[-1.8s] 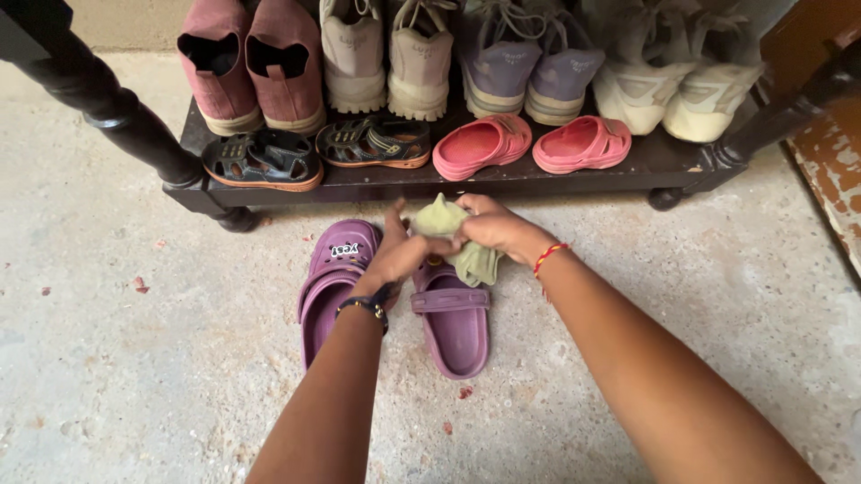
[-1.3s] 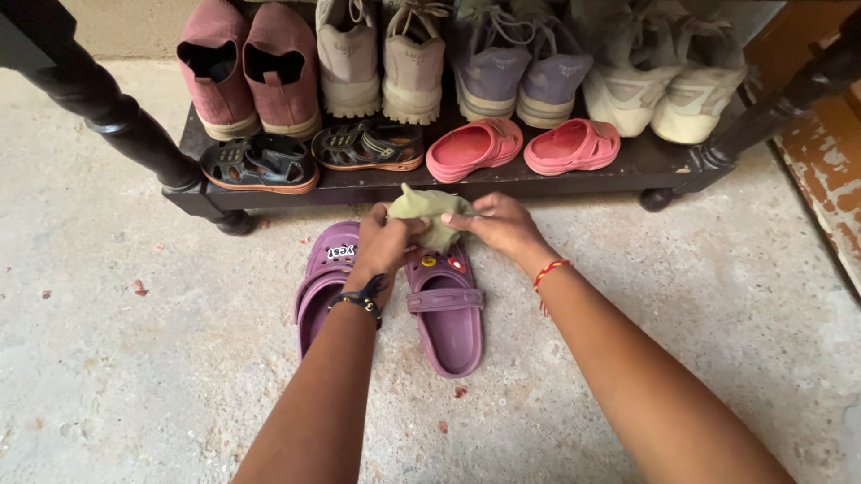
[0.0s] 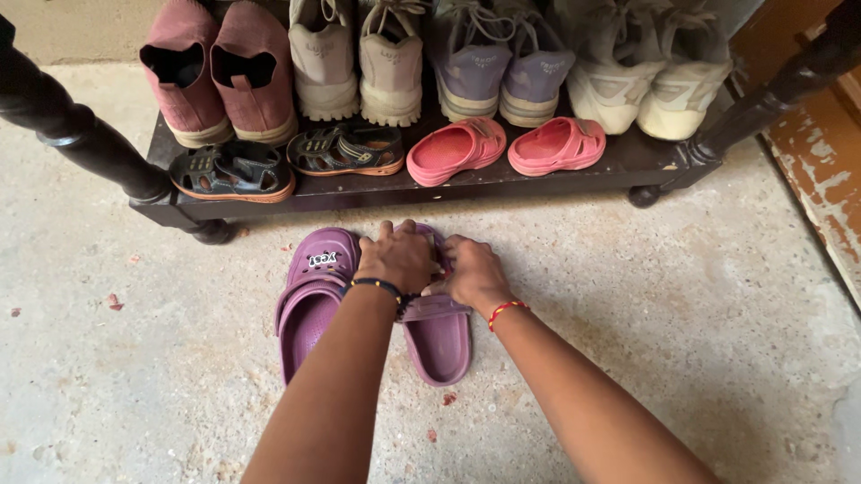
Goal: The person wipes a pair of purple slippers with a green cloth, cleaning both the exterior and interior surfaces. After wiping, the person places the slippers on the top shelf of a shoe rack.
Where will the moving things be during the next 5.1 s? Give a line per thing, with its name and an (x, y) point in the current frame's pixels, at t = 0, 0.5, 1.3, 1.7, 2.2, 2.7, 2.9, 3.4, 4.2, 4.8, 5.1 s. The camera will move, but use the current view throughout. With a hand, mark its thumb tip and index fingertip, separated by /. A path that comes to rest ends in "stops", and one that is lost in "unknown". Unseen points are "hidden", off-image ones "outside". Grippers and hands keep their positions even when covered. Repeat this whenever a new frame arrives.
green cloth: hidden (413, 233) (406, 254) (384, 234) (390, 262) (386, 250) (386, 248) (413, 233) (388, 218) (387, 276) (388, 219)
left hand: (432, 269)/(420, 253) (418, 273)/(411, 247) (396, 283)/(407, 267) (379, 246)/(378, 235) (395, 262)/(367, 221) (390, 245)/(385, 221) (393, 241)/(380, 235) (410, 257)/(401, 221) (392, 236)/(379, 209) (389, 279)/(385, 276) (392, 240)/(383, 210)
right hand: (430, 294)/(444, 249) (428, 294)/(444, 250) (428, 295)/(441, 255) (425, 294)/(435, 258) (439, 290)/(432, 255) (410, 251)/(397, 235) (425, 262)/(407, 229) (423, 291)/(429, 236) (414, 294)/(422, 239) stops

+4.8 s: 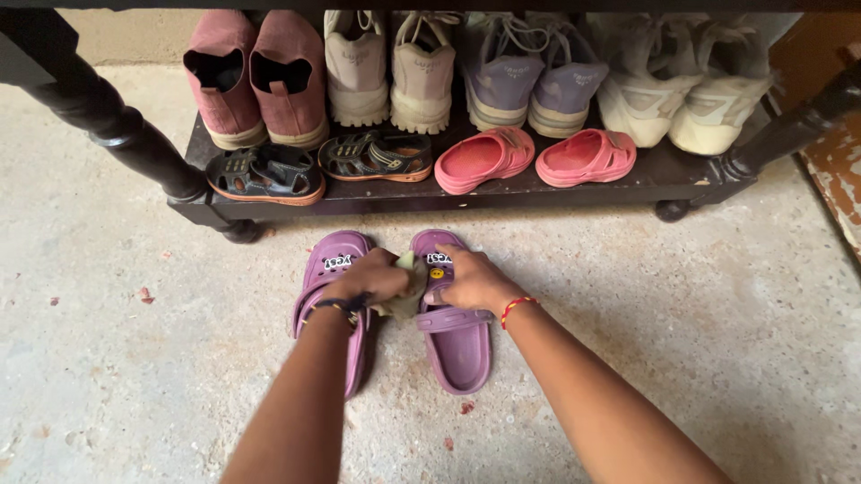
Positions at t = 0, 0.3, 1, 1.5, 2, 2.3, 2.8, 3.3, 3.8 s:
green cloth: (406, 284) (410, 227) (403, 271) (400, 288) (417, 263) (395, 293) (430, 235) (422, 257) (429, 248)
left hand: (409, 287)/(404, 283) (413, 247)/(405, 217) (413, 269)/(395, 280) (404, 283)/(403, 275) (419, 279)/(413, 268) (399, 291)/(398, 277) (427, 255)/(425, 224) (425, 271)/(410, 266) (417, 235)/(428, 236)
right hand: (431, 302)/(441, 244) (429, 302)/(440, 247) (433, 301)/(443, 249) (430, 303)/(445, 249) (430, 302)/(444, 247) (428, 303)/(444, 247) (428, 304)/(445, 250) (427, 304)/(447, 249) (443, 238)/(435, 241)

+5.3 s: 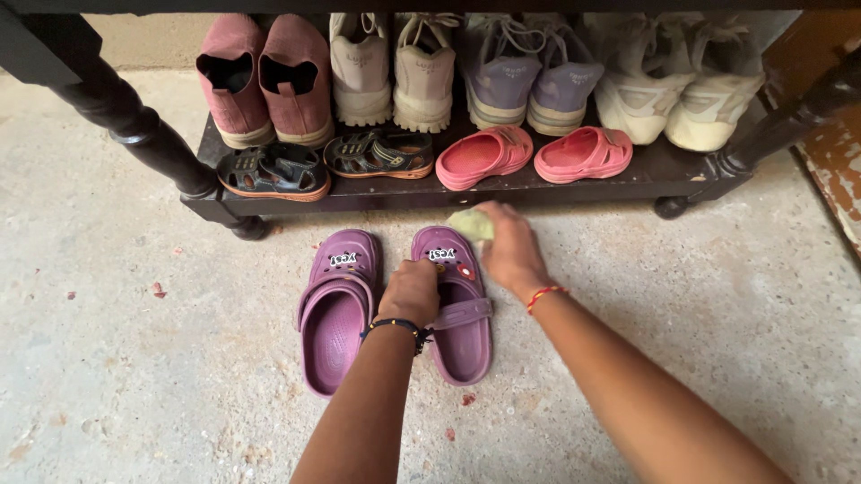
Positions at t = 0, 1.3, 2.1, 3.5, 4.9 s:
green cloth: (470, 225) (457, 243) (480, 264) (454, 231) (489, 260)
left hand: (427, 293)/(428, 279) (423, 287)/(428, 278) (422, 288)/(427, 278) (438, 302)/(429, 280) (458, 333)/(439, 293)
right hand: (487, 243)/(478, 211) (471, 264)/(462, 232) (490, 278)/(479, 261) (479, 253)/(456, 215) (504, 278)/(499, 247)

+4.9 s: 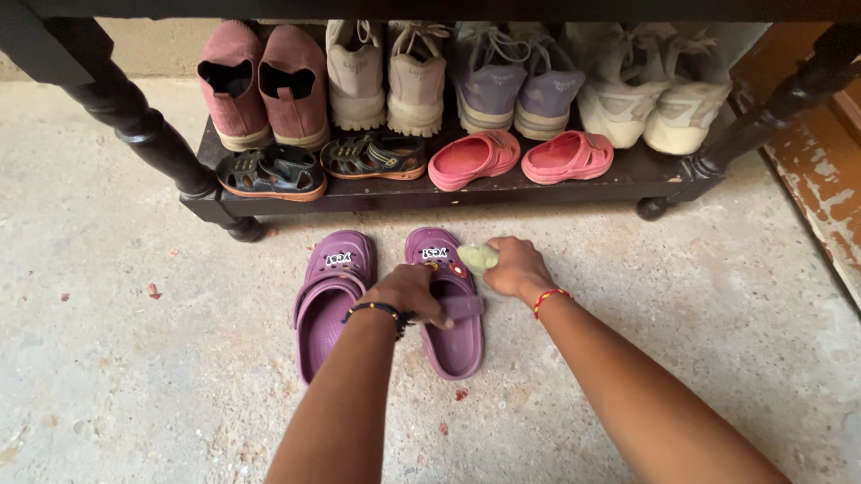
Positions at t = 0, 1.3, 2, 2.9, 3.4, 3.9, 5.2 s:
green cloth: (476, 257) (437, 241) (449, 270) (345, 257) (307, 282) (308, 260) (415, 255)
purple slipper with smiley charm: (447, 302) (449, 308) (450, 311) (441, 305) (410, 300) (399, 297) (424, 265)
left hand: (446, 326)/(429, 289) (427, 268)/(422, 217) (433, 280)/(454, 249) (347, 262)/(328, 251) (312, 281)/(299, 292) (322, 284)/(287, 259) (398, 272)/(399, 239)
right hand: (491, 273)/(486, 244) (452, 264)/(440, 211) (453, 300)/(452, 215) (459, 299)/(467, 271) (432, 298)/(437, 289) (417, 299)/(427, 291) (436, 273)/(442, 258)

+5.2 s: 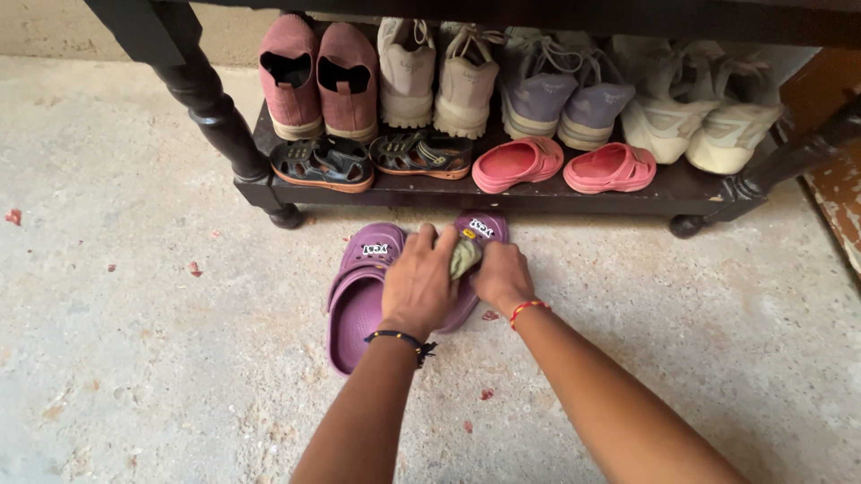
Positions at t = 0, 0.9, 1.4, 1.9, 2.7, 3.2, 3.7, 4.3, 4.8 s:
green cloth: (464, 255) (466, 297) hidden hidden (445, 274) (448, 269) (451, 263) (457, 306) (447, 307)
left hand: (446, 270)/(449, 238) (463, 313)/(454, 301) (456, 296)/(462, 266) (455, 319)/(450, 307) (458, 310)/(459, 296) (458, 320)/(457, 310) (446, 279)/(445, 261) (456, 315)/(455, 295) (448, 297)/(433, 296)
right hand: (477, 275)/(483, 261) (466, 311)/(455, 227) (471, 330)/(455, 232) (474, 343)/(457, 235) (473, 337)/(455, 233) (464, 351)/(456, 234) (472, 341)/(458, 232) (465, 336)/(458, 234) (471, 321)/(458, 234)

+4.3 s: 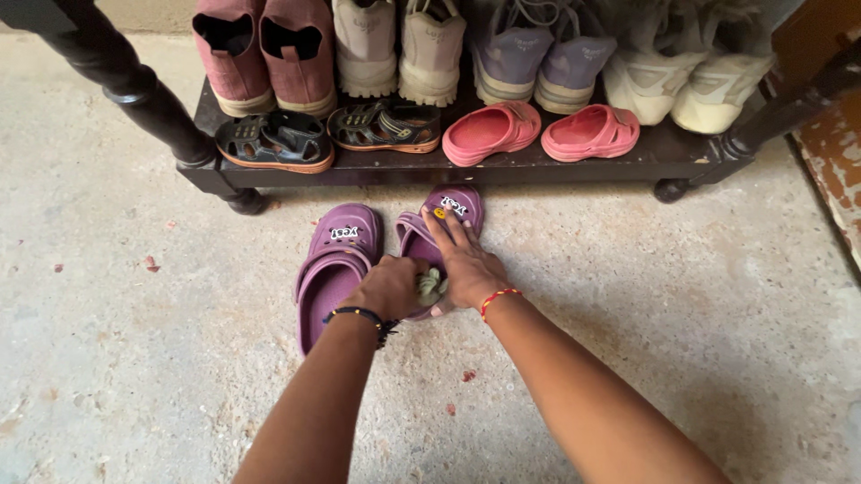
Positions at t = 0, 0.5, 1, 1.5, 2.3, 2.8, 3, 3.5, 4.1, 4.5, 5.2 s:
green cloth: (429, 286) (420, 288) (432, 275) (441, 255) (439, 268) (438, 276) (438, 279) (420, 281) (436, 266) (423, 291) (440, 257)
left hand: (429, 296)/(427, 274) (420, 277)/(405, 276) (429, 279)/(424, 269) (423, 263)/(423, 243) (426, 272)/(431, 255) (428, 275)/(426, 269) (430, 292)/(421, 282) (423, 265)/(399, 265) (430, 277)/(425, 265) (425, 296)/(414, 281) (423, 265)/(419, 263)
right hand: (439, 318)/(426, 209) (445, 301)/(426, 209) (440, 313)/(426, 211) (439, 314)/(425, 207) (441, 305)/(423, 205) (439, 290)/(423, 209) (453, 288)/(424, 210) (436, 308)/(424, 207) (432, 323)/(427, 206) (441, 307)/(422, 203) (433, 325)/(427, 207)

